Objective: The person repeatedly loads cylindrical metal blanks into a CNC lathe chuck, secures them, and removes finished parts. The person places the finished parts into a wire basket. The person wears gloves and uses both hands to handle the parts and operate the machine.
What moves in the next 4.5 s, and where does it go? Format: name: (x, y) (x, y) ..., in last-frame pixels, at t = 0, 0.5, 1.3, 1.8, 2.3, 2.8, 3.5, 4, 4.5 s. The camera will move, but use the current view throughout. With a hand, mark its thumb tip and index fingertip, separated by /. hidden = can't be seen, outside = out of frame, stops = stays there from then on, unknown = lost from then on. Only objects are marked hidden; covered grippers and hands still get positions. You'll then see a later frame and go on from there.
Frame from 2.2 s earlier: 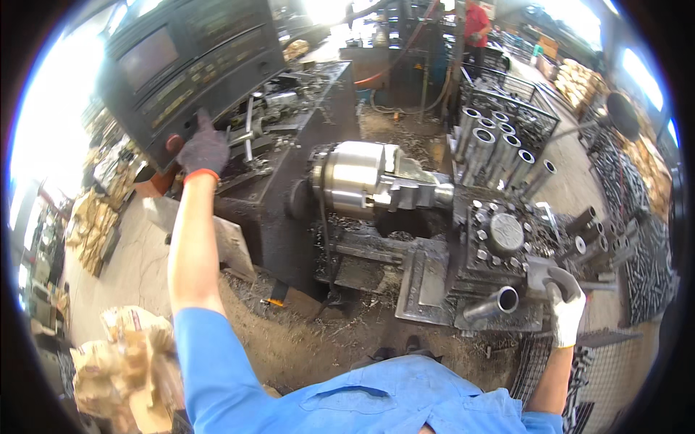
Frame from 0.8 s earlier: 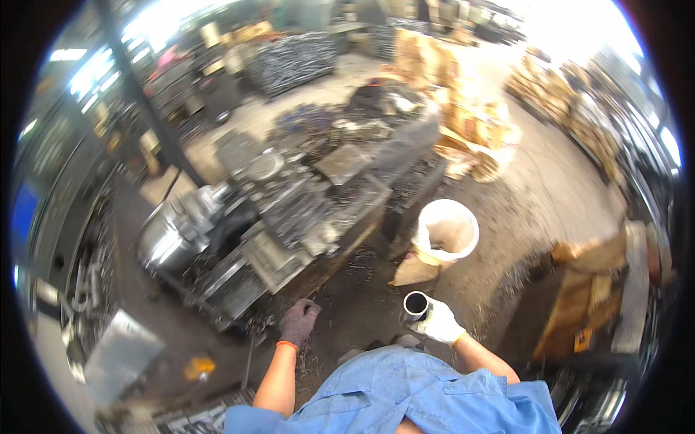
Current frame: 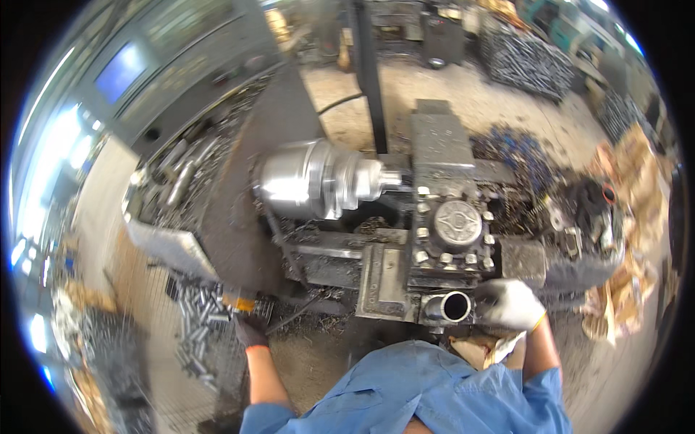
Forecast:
flared steel tube: (388, 178) (388, 178) (388, 178) (388, 178) (390, 181) (438, 138) (397, 323) (385, 332) (399, 330)
steel half-sleeve shim: hidden hidden hidden hidden hidden (440, 148) (395, 324) (385, 336) (394, 335)
steel half-sleeve shim: hidden hidden hidden hidden hidden (452, 138) (414, 322) (401, 333) (412, 331)
steel lathe chuck: (309, 180) (309, 180) (316, 178) (318, 179) (310, 176) (308, 179) (299, 197) (299, 197) (312, 186)
left hand: (239, 307)/(247, 305) (292, 230)/(273, 213) (319, 150)/(304, 130) (320, 152)/(305, 131) (326, 151)/(312, 132) (307, 165)/(296, 141) (333, 107)/(338, 106) (375, 294)/(391, 284) (337, 158)/(332, 152)
right hand: (476, 310)/(477, 292) (418, 175)/(416, 163) (435, 183)/(441, 180) (423, 186)/(429, 188) (404, 202)/(401, 187) (448, 176)/(462, 148) (384, 348)/(399, 326) (378, 362)/(383, 335) (389, 359)/(394, 331)

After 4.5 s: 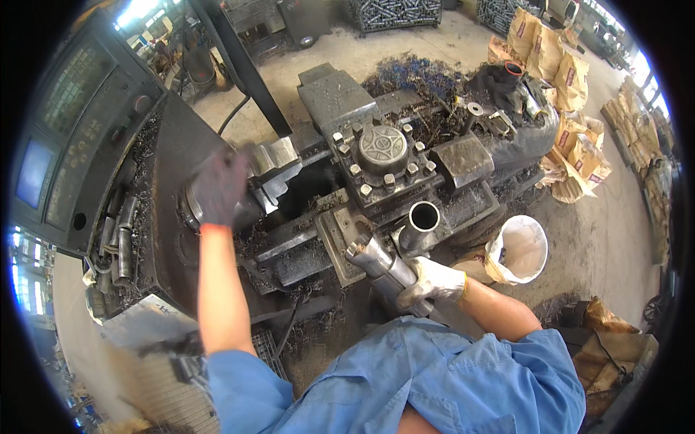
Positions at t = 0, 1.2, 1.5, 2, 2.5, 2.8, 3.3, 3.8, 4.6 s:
flared steel tube: (419, 227) (419, 227) (419, 227) (419, 227) (340, 284) (303, 275) (286, 129) (295, 160) (300, 153)
flared steel tube: (388, 273) (367, 273) (354, 270) (515, 252) hidden hidden hidden hidden hidden
steel half-sleeve shim: (388, 283) (368, 283) (355, 277) (326, 286) (330, 296) (308, 286) (308, 137) hidden hidden
steel half-sleeve shim: (402, 270) (376, 264) (365, 265) (354, 254) (352, 250) (351, 247) (304, 116) hidden hidden
left hand: (247, 152)/(241, 151) (339, 256)/(345, 239) (337, 253)/(343, 248) (301, 266)/(325, 257) (306, 266)/(337, 261) (285, 254)/(309, 249) (247, 194)/(218, 153) (277, 281)/(270, 270) (231, 355)/(224, 356)
right hand: (397, 306)/(385, 280) (377, 283)/(367, 286) (365, 296)/(374, 297) (519, 277)/(523, 264) (362, 286)/(353, 252) (350, 263)/(357, 242) (335, 144)/(318, 110) (326, 160)/(317, 144) (361, 134)/(346, 110)

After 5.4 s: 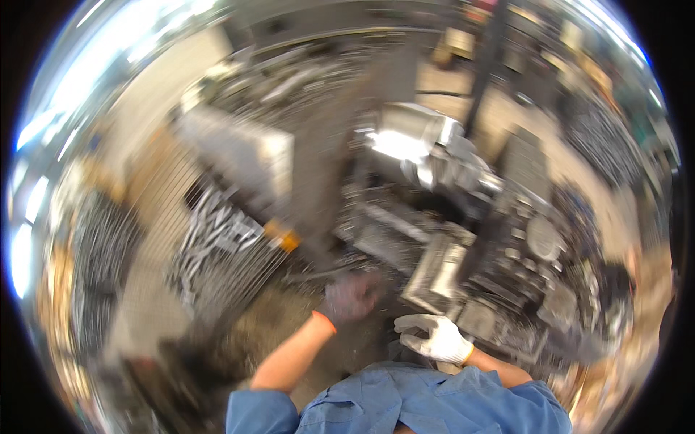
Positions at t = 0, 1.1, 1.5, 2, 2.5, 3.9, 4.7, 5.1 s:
left hand: (367, 292)/(364, 276) outside outside outside outside unknown
right hand: (405, 343)/(400, 325) outside outside unknown

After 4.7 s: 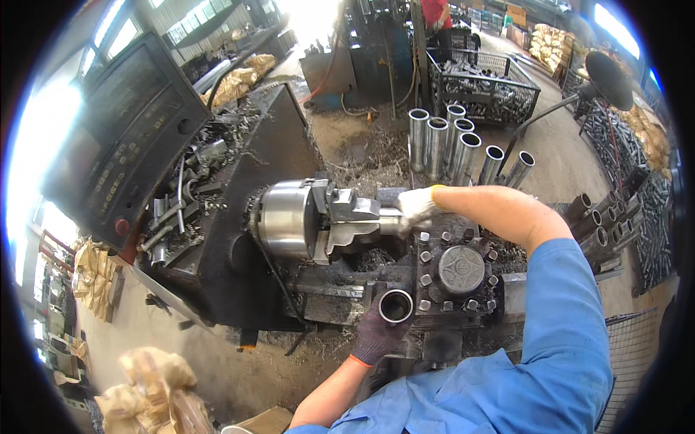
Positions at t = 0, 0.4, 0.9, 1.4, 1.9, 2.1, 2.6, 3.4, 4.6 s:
flared steel tube: (388, 221) (414, 213) (353, 350) (402, 358) (452, 346) stops
flared steel tube: (393, 310) (389, 314) (389, 314) (389, 314) (389, 314) (374, 314) (338, 341) (402, 216) (386, 220)
steel half-sleeve shim: hidden (414, 217) (361, 352) (353, 356) (349, 339) (349, 336) (331, 339) (398, 223) hidden
steel half-sleeve shim: hidden (415, 203) (367, 331) (377, 336) (377, 336) (377, 336) (379, 314) (399, 210) hidden
left hand: (410, 320)/(401, 295) (356, 353)/(339, 323) (347, 345)/(344, 311) (330, 330)/(354, 329) (324, 315)/(350, 315) (330, 306)/(354, 313) (320, 298)/(347, 305) (330, 308)/(328, 298) (182, 291)/(163, 277)
right hand: (398, 239)/(409, 230) (435, 227)/(432, 203) (383, 368)/(394, 318) (399, 383)/(404, 357) (411, 368)/(421, 350) (377, 331)/(382, 325) (375, 333)/(387, 320) (423, 233)/(416, 209) (535, 276)/(539, 260)

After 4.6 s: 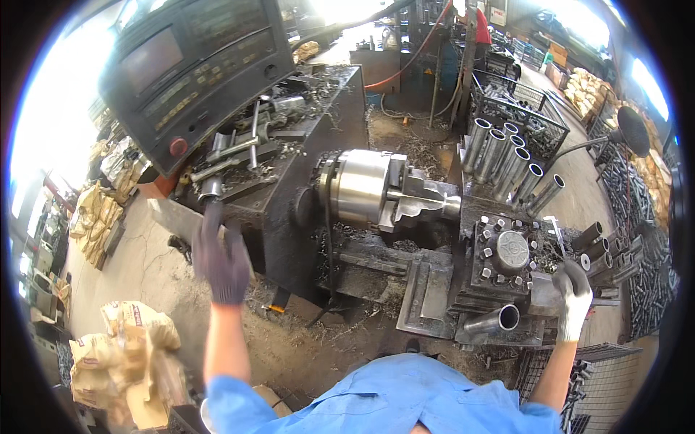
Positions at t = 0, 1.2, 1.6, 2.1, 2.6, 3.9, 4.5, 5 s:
flared steel tube: (491, 322) (377, 394) outside hidden hidden hidden hidden hidden
left hand: (228, 232)/(210, 213) outside/(330, 431) outside outside outside unknown
right hand: (560, 272)/(563, 260) (385, 383)/(384, 381) outside outside unknown

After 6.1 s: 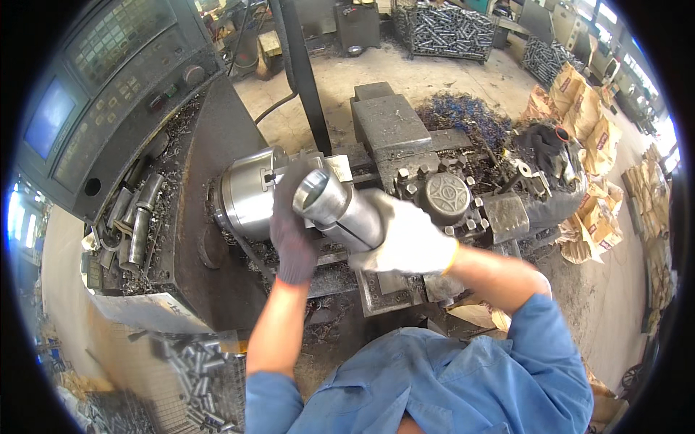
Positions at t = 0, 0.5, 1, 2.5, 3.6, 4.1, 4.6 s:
flared steel tube: (339, 212) (357, 169) (341, 177) hidden hidden hidden hidden
steel half-sleeve shim: (344, 233) (362, 179) hidden hidden hidden hidden hidden
steel half-sleeve shim: (363, 220) (360, 168) hidden hidden hidden hidden hidden
left hand: (294, 186)/(294, 160) (320, 234)/(315, 218) (236, 359)/(249, 359) outside outside outside outside
right hand: (355, 256)/(357, 202) (382, 189)/(367, 166) (363, 182)/(347, 155) (340, 377)/(331, 375) outside (227, 369)/(221, 356) (228, 337)/(224, 327)

